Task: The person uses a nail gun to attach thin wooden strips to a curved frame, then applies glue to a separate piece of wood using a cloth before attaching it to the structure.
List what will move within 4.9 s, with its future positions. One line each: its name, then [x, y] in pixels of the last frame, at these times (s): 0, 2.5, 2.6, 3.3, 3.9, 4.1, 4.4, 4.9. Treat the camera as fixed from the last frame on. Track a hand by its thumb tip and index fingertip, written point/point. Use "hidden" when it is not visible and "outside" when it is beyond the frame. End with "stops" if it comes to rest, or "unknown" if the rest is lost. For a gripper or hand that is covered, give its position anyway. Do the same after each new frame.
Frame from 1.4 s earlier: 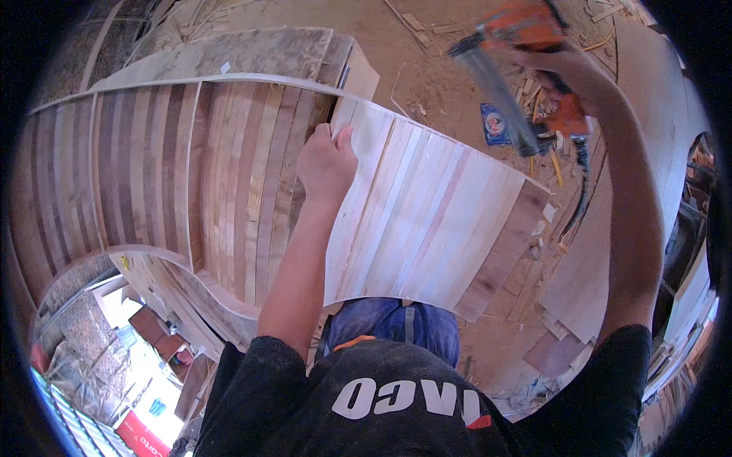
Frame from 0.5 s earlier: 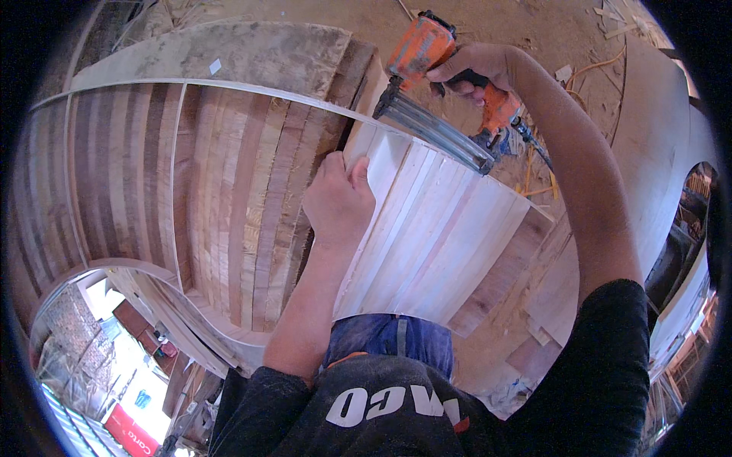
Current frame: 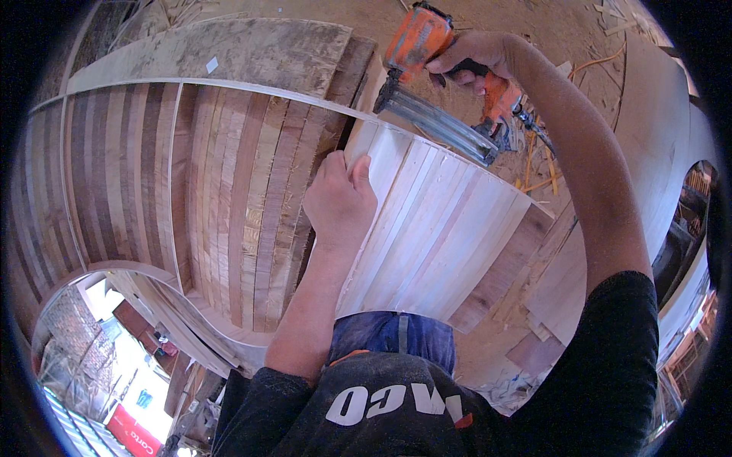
orange pneumatic nail gun: [440, 75] [334, 129] [338, 129] [330, 151] [296, 210] [302, 204] [310, 214] [589, 336]
thin wooden strip: [343, 215] [325, 262] [326, 262] [324, 266] [322, 264] [321, 265] [323, 260] [324, 241]
left hand: [366, 158]/[348, 170] [353, 216]/[335, 199] [352, 225]/[333, 207] [344, 242]/[329, 226] [335, 263]/[319, 248] [334, 264]/[318, 248] [336, 265]/[319, 247] [319, 309]/[301, 295]
right hand: [429, 74]/[444, 84] [333, 151]/[349, 121] [342, 161]/[355, 133] [334, 182]/[336, 147] [309, 246]/[322, 210] [316, 236]/[328, 199] [330, 257]/[337, 212] [573, 346]/[586, 339]

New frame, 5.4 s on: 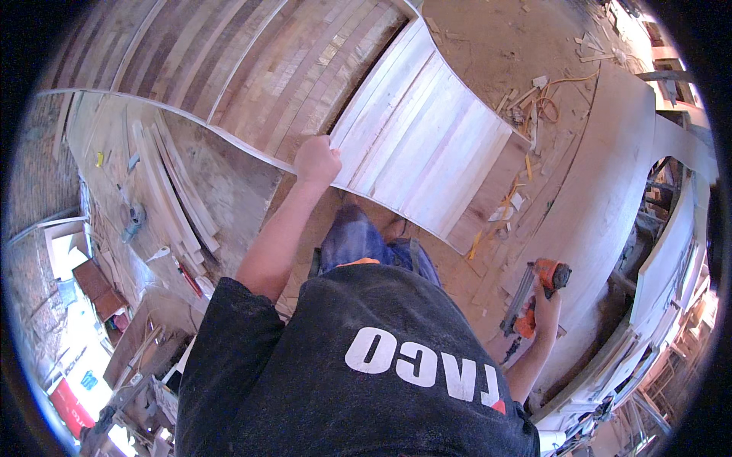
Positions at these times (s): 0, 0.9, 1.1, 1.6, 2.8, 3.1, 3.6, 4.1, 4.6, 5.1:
orange pneumatic nail gun: [540, 291] [368, 74] [363, 71] [355, 79] [500, 262] [476, 280] [441, 292] [447, 297] [464, 303] [435, 282]
thin wooden strip: [368, 82] [375, 108] [373, 111] [370, 119] [346, 109] [351, 109] [352, 112] [353, 108] [353, 108] [349, 115]
left hand: [337, 151]/[327, 149] [350, 163]/[343, 146] [349, 161]/[344, 145] [349, 160]/[346, 149] [309, 167]/[306, 164] [320, 167]/[312, 159] [324, 159]/[319, 146] [332, 115]/[326, 84] [330, 126]/[325, 98] [316, 162]/[310, 153]
right hand: [539, 280]/[537, 285] [351, 91]/[383, 90] [346, 90]/[373, 87] [342, 97]/[367, 88] [490, 259]/[500, 261] [465, 277]/[475, 280] [429, 286]/[439, 293] [437, 293]/[446, 298] [454, 299]/[461, 303] [425, 291]/[431, 280]

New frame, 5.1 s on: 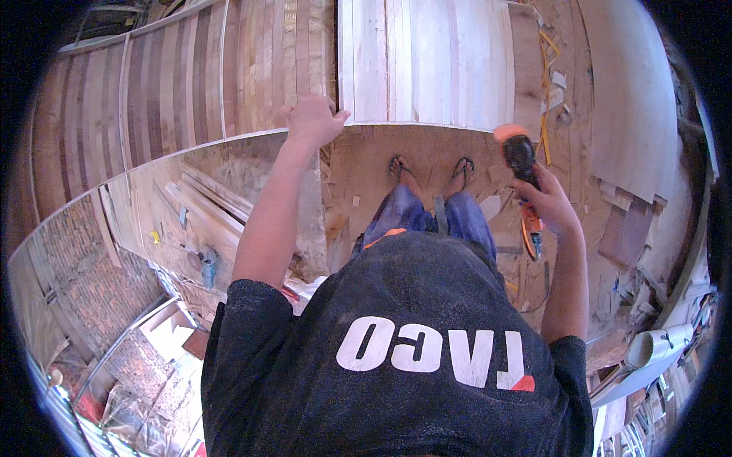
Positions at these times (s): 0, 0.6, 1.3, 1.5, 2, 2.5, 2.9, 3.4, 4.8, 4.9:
orange pneumatic nail gun: [522, 171] [393, 174] [379, 169] [376, 168] [373, 167] [373, 170] [369, 170] [370, 168] [318, 87] [317, 92]
thin wooden strip: [345, 57] [343, 60] [344, 61] [344, 59] [344, 60] [343, 59] [328, 50] stops
left hand: [342, 114]/[333, 111] [342, 122]/[337, 122] [345, 119]/[338, 120] [344, 118]/[338, 120] [344, 119]/[337, 121] [343, 118]/[335, 121] [326, 125]/[318, 121] [327, 123]/[321, 121] [320, 123]/[308, 119] [318, 122]/[305, 119]
right hand: [515, 185]/[516, 173] [407, 205]/[399, 164] [390, 193]/[376, 160] [384, 190]/[373, 161] [381, 188]/[371, 160] [382, 191]/[373, 161] [380, 192]/[369, 161] [379, 192]/[370, 161] [322, 110]/[340, 87] [320, 116]/[337, 92]

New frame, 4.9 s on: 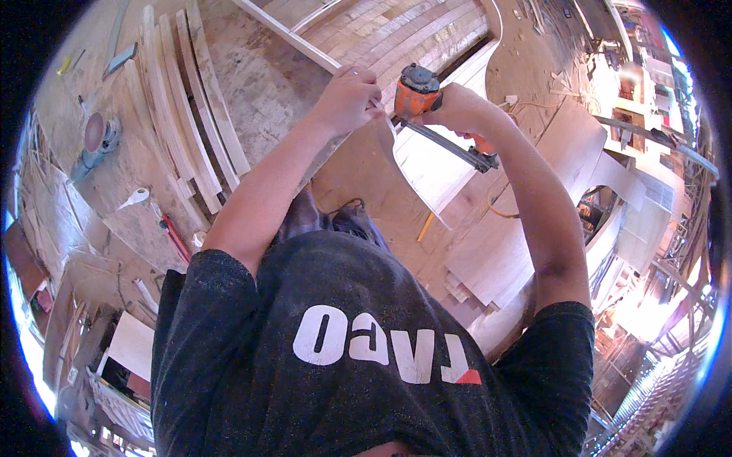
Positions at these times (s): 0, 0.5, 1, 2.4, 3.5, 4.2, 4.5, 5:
orange pneumatic nail gun: [428, 106] [422, 106] [421, 106] [491, 205] [328, 177] [284, 117] stops
thin wooden strip: hidden hidden hidden hidden [213, 83] [213, 83] [210, 78] [218, 131]
left hand: [380, 113]/[374, 101] [378, 115]/[375, 102] [379, 114]/[375, 102] [377, 110]/[378, 95] [197, 311]/[182, 310] [160, 323]/[152, 320] [160, 314]/[152, 310] [174, 280]/[167, 274]
right hand: [415, 124]/[433, 120] [415, 121]/[427, 114] [417, 120]/[431, 115] [481, 201]/[489, 202] [339, 207]/[335, 161] [257, 146]/[263, 133] [251, 153]/[259, 134] [261, 196]/[248, 191]

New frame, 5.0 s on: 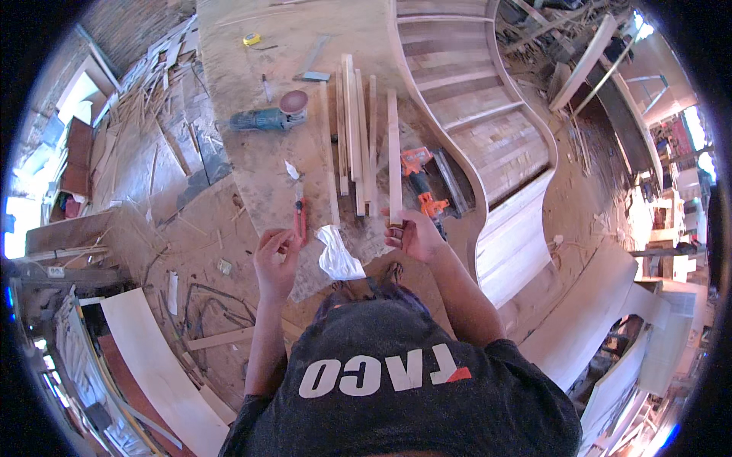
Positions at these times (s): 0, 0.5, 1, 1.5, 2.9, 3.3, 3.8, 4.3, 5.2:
white glue bag: [337, 256] [337, 256] [333, 261] [348, 251] [367, 235] [368, 232] [311, 210] [309, 212] [302, 241]
thin wooden strip: [395, 158] [264, 173] [187, 301] [253, 279] [267, 263] [269, 257] [266, 262] [272, 258] [266, 216]
left hand: [294, 241]/[291, 232] [216, 184]/[246, 169] [146, 302]/[152, 281] [254, 262]/[262, 265] [284, 249]/[285, 252] [270, 237]/[278, 243] [255, 226]/[270, 234] [261, 218]/[275, 220] [242, 169]/[258, 173]
right hand: [399, 217]/[386, 213] [345, 283]/[338, 277] [315, 275]/[323, 254] [344, 240]/[348, 234] [342, 219]/[348, 210] [344, 213]/[349, 206] [293, 183]/[302, 175] [288, 191]/[299, 183] [285, 234]/[291, 220]

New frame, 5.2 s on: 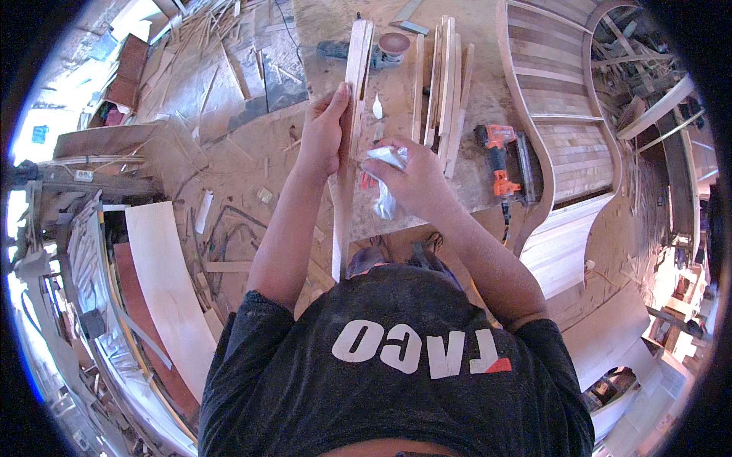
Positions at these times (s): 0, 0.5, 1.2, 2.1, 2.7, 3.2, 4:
orange pneumatic nail gun: [502, 160] [502, 160] [502, 160] [502, 160] [512, 153] [515, 189] [572, 378]
white glue bag: [385, 177] [383, 182] [397, 218] [403, 192] [421, 203] [421, 203] hidden
thin wooden strip: [349, 143] [341, 134] [303, 125] [285, 143] [216, 182] [211, 169] [578, 185]
left hand: [342, 85]/[358, 96] [316, 58]/[334, 70] [240, 60]/[260, 61] [218, 131]/[226, 123] [162, 174]/[168, 168] [153, 136]/[154, 131] [614, 163]/[603, 155]
right hand: [373, 164]/[380, 153] [369, 185]/[377, 171] [382, 216]/[388, 200] [389, 179]/[389, 167] [487, 166]/[501, 164] [499, 212]/[515, 196] [556, 389]/[562, 387]

